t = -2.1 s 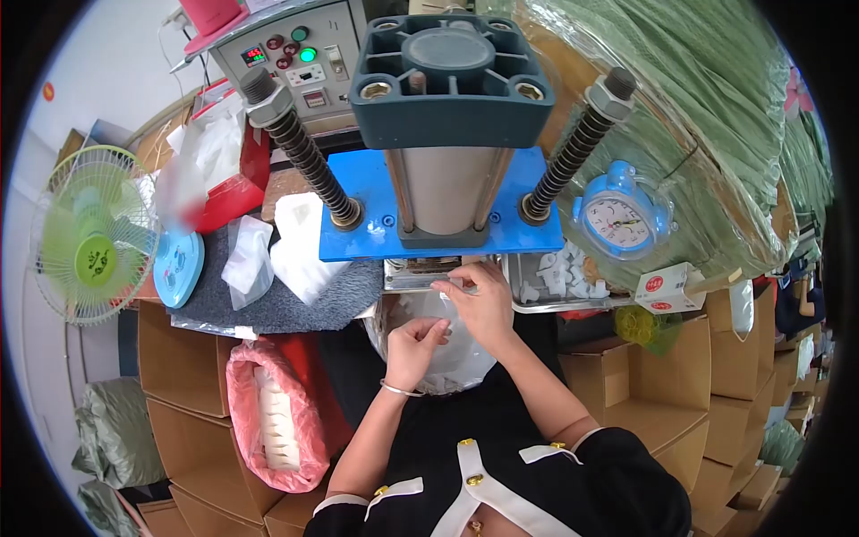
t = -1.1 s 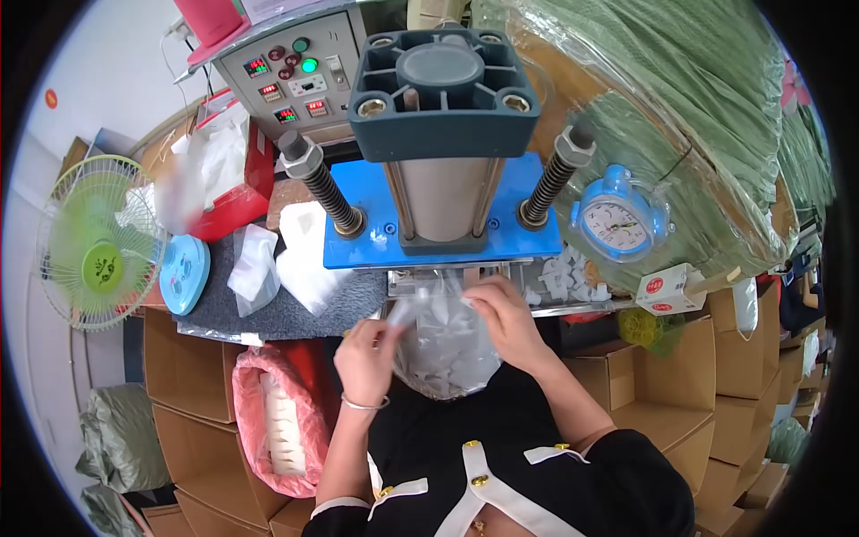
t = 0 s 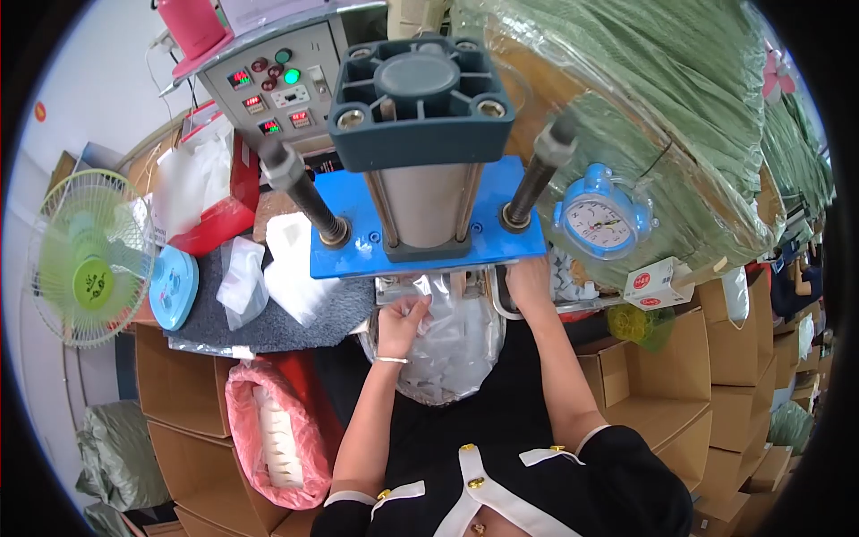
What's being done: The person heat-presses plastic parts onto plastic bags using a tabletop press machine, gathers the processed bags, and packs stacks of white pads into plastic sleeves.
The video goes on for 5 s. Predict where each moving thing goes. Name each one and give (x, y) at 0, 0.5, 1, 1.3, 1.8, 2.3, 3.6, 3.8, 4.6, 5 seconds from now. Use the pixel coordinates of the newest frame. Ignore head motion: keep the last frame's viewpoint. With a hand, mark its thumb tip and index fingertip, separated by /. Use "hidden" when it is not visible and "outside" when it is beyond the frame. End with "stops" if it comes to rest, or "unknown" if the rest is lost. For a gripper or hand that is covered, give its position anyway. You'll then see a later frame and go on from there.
clear plastic pouch: hidden (347, 316) (428, 323) (429, 304) (430, 322) hidden hidden hidden hidden hidden
clear plastic pouch: hidden hidden hidden hidden (353, 324) (424, 323) (423, 296) (423, 296) hidden hidden
clear plastic pouch: hidden hidden hidden hidden hidden hidden (391, 319) (431, 327) (427, 304) (419, 310)
white plastic spout: hidden (504, 278) (434, 304) hidden hidden hidden hidden hidden hidden hidden
white plastic spout: hidden hidden hidden hidden (523, 271) (428, 308) hidden hidden hidden hidden
white plastic spout: hidden hidden hidden hidden hidden hidden (466, 297) (439, 301) hidden hidden
left hand: (427, 298)/(427, 306) (356, 333)/(349, 330) (437, 338)/(438, 336) (431, 296)/(430, 302) (362, 334)/(355, 328) (431, 335)/(431, 338) (382, 332)/(372, 333) (426, 337)/(418, 338) (425, 295)/(425, 310) (380, 331)/(361, 315)
right hand: (513, 259)/(509, 244) (502, 279)/(504, 278) (436, 304)/(434, 292) (523, 271)/(522, 258) (515, 267)/(515, 263) (428, 304)/(428, 297) (474, 301)/(468, 288) (445, 300)/(434, 286) (515, 276)/(518, 266) (522, 259)/(526, 250)

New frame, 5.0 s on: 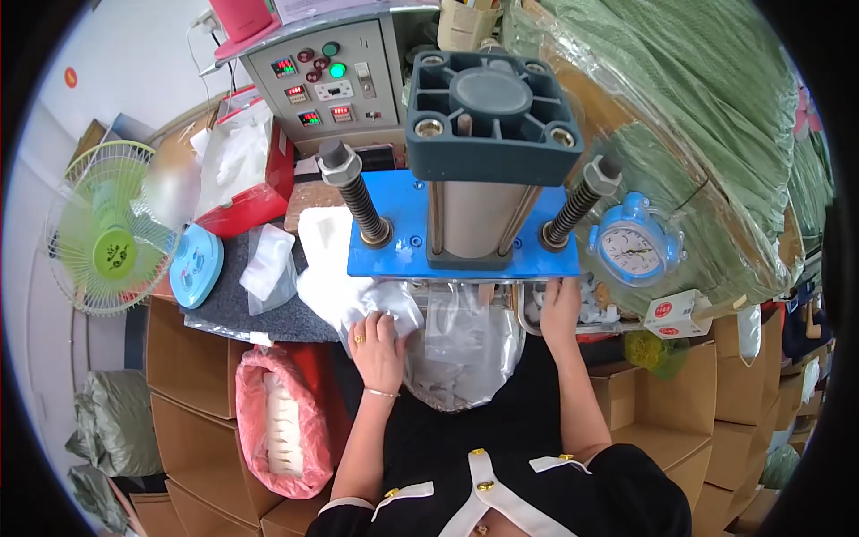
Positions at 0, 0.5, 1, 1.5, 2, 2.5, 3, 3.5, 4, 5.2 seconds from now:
clear plastic pouch: (385, 314) (455, 335) (456, 313) (456, 313) hidden hidden hidden hidden hidden hidden
clear plastic pouch: hidden hidden hidden (421, 330) (455, 327) (458, 313) (458, 313) hidden hidden hidden
clear plastic pouch: hidden hidden hidden hidden hidden hidden (463, 349) (379, 379) (388, 380) (454, 339)
white plastic spout: hidden hidden hidden (495, 309) (461, 300) hidden hidden hidden hidden hidden
left hand: (403, 333)/(386, 316) (456, 340)/(453, 340) (433, 302)/(416, 302) (409, 335)/(399, 337) (456, 328)/(455, 335) (389, 296)/(357, 280) (449, 358)/(441, 356) (374, 380)/(379, 382) (383, 381)/(387, 380) (460, 348)/(462, 348)
right hand: (551, 276)/(556, 269) (464, 305)/(453, 293) (535, 290)/(532, 271) (506, 309)/(497, 295) (481, 304)/(482, 290) (534, 288)/(535, 280) (486, 327)/(486, 321) (446, 383)/(443, 379) (451, 390)/(449, 387) (465, 314)/(473, 312)

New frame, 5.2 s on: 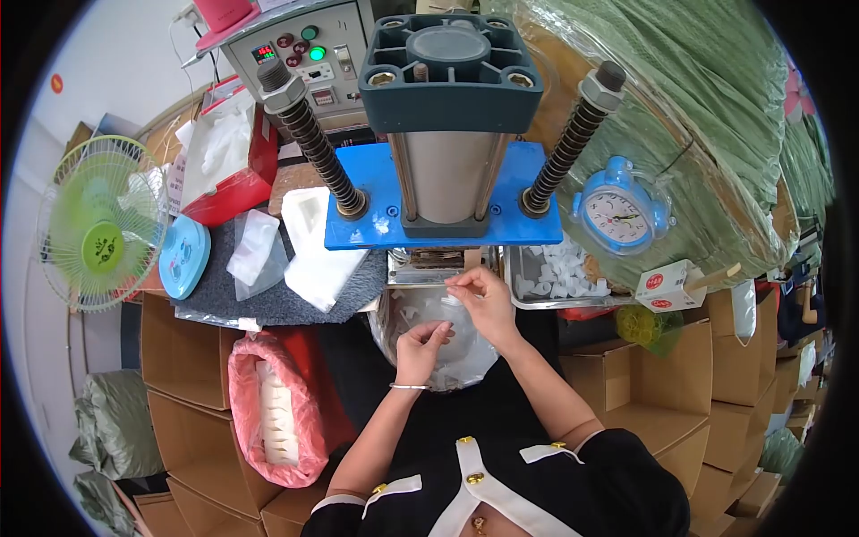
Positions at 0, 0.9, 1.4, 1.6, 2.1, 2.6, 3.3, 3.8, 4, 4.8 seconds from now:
clear plastic pouch: (440, 315) (441, 285) (442, 298) (442, 298) hidden hidden hidden hidden hidden hidden
clear plastic pouch: hidden hidden (367, 283) (390, 297) (443, 306) (448, 302) (441, 285) (441, 285) (441, 285) hidden
clear plastic pouch: hidden hidden hidden hidden hidden hidden hidden (398, 307) (447, 312) (444, 309)
white plastic spout: hidden hidden (522, 261) (506, 278) (461, 284) (456, 282) (450, 272) (445, 264) (443, 260) hidden
white plastic spout: hidden hidden hidden hidden hidden hidden hidden (507, 275) (465, 277) (457, 282)
left hand: (447, 324)/(449, 325) (438, 280)/(439, 287) (389, 304)/(369, 285) (375, 308)/(370, 309) (440, 318)/(438, 320) (450, 311)/(450, 313) (406, 270)/(377, 263) (381, 314)/(376, 316) (436, 321)/(431, 321) (440, 315)/(442, 319)
right hand: (451, 289)/(459, 286) (506, 276)/(510, 267) (526, 266)/(527, 245) (510, 281)/(505, 272) (471, 282)/(460, 272) (458, 287)/(455, 264) (525, 261)/(524, 248) (512, 272)/(511, 266) (475, 276)/(464, 258) (460, 276)/(453, 267)

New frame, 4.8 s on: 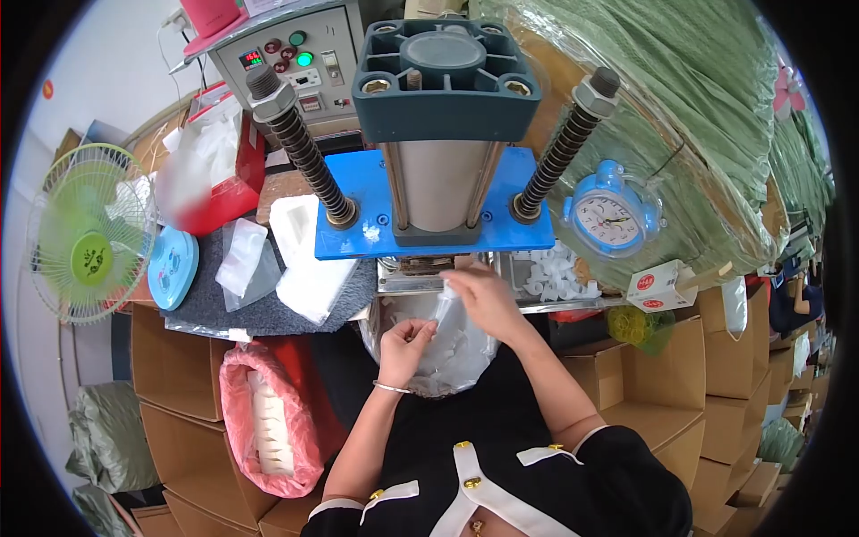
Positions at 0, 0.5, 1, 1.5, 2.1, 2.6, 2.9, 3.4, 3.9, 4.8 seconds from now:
clear plastic pouch: (436, 315) (432, 293) (436, 309) hidden hidden hidden hidden hidden hidden hidden
clear plastic pouch: hidden hidden (360, 307) (425, 307) (429, 287) (429, 287) hidden hidden hidden hidden
white plastic spout: hidden hidden (527, 261) (437, 285) hidden hidden hidden hidden hidden hidden
left hand: (432, 322)/(434, 325) (425, 283)/(428, 297) (360, 319)/(355, 313) (433, 320)/(434, 323) (374, 285)/(341, 272) (427, 331)/(417, 335) (432, 313)/(431, 315) (373, 295)/(335, 274) (403, 329)/(393, 329) (428, 327)/(424, 328)
right hand: (452, 282)/(444, 273) (517, 255)/(513, 242) (519, 256)/(525, 245) (443, 287)/(436, 269) (520, 259)/(521, 248) (459, 282)/(447, 267) (462, 279)/(459, 262) (515, 259)/(515, 245) (465, 284)/(458, 267) (444, 284)/(438, 271)

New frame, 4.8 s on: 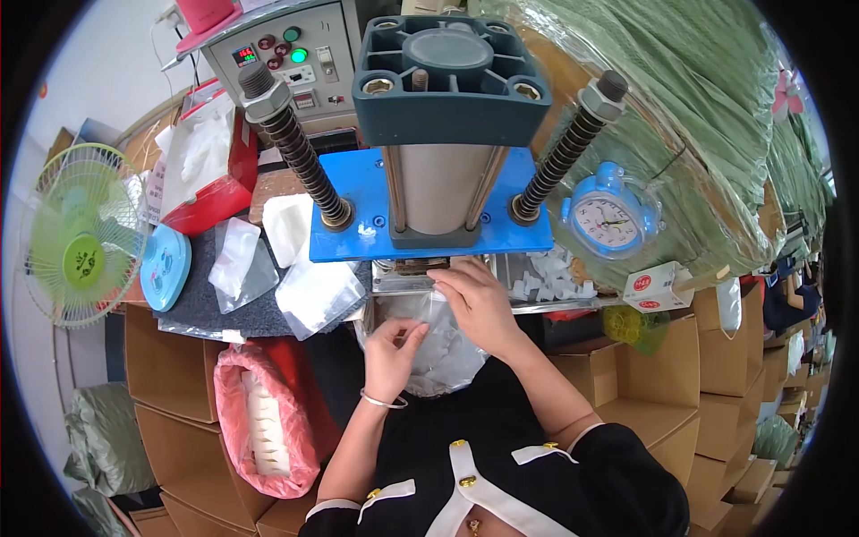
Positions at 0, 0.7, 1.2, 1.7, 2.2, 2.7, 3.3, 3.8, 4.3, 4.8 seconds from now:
clear plastic pouch: (429, 314) (427, 293) (427, 288) hidden hidden hidden hidden hidden hidden hidden
clear plastic pouch: hidden hidden (341, 299) (430, 316) (432, 309) (424, 289) (424, 289) hidden hidden hidden
clear plastic pouch: hidden hidden hidden hidden hidden hidden (435, 314) (428, 311) (430, 287) (430, 300)
white plastic spout: hidden hidden (511, 267) (439, 298) (439, 283) hidden hidden hidden hidden hidden
left hand: (424, 328)/(420, 329) (420, 284)/(428, 295) (343, 314)/(341, 311) (435, 327)/(434, 327) (433, 316)/(437, 317) (375, 279)/(349, 266) (426, 330)/(419, 328) (432, 323)/(432, 324) (424, 279)/(428, 290) (350, 315)/(345, 309)
right hand: (440, 286)/(435, 272) (521, 295)/(519, 288) (508, 272)/(514, 256) (444, 299)/(434, 296) (435, 291)/(439, 269) (507, 271)/(508, 262) (452, 303)/(443, 292) (438, 293)/(435, 281) (510, 283)/(510, 271) (510, 273)/(512, 263)

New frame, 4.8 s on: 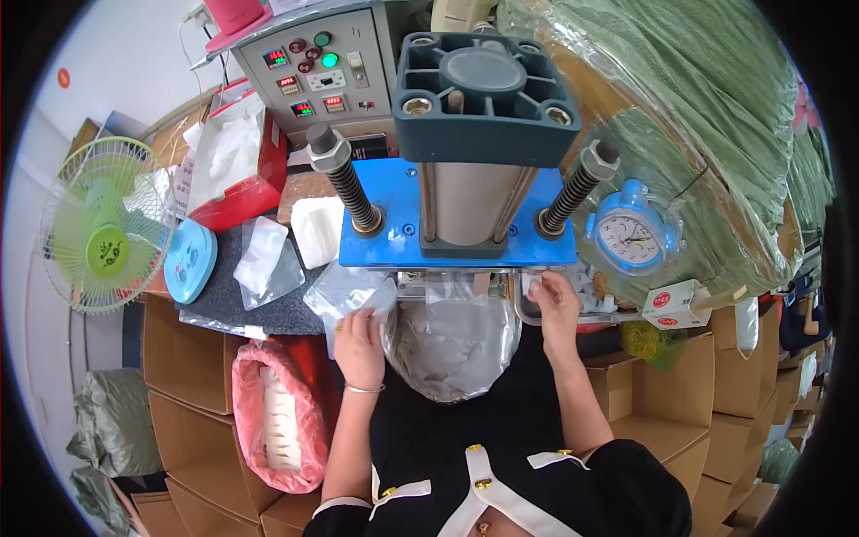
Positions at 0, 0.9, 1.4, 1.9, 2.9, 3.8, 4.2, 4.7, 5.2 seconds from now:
clear plastic pouch: (357, 302) (451, 298) (451, 298) hidden hidden hidden hidden hidden hidden
clear plastic pouch: hidden (344, 294) (412, 319) (448, 321) (458, 294) (336, 287) (322, 285) stops
white plastic spout: hidden hidden (510, 294) (458, 304) hidden (375, 261) (356, 261) stops
left hand: (374, 318)/(369, 312) (438, 290)/(431, 299) (397, 327)/(389, 328) (448, 331)/(448, 332) (449, 286)/(450, 300) (317, 326)/(312, 303) (394, 349)/(391, 339) (387, 347)/(380, 345) (408, 373)/(404, 373)
right hand: (533, 284)/(536, 275) (538, 269)/(535, 254) (517, 298)/(515, 286) (465, 301)/(459, 297) (506, 283)/(507, 279) (450, 395)/(447, 390) (501, 319)/(518, 299) (509, 336)/(516, 336) (489, 337)/(507, 312)

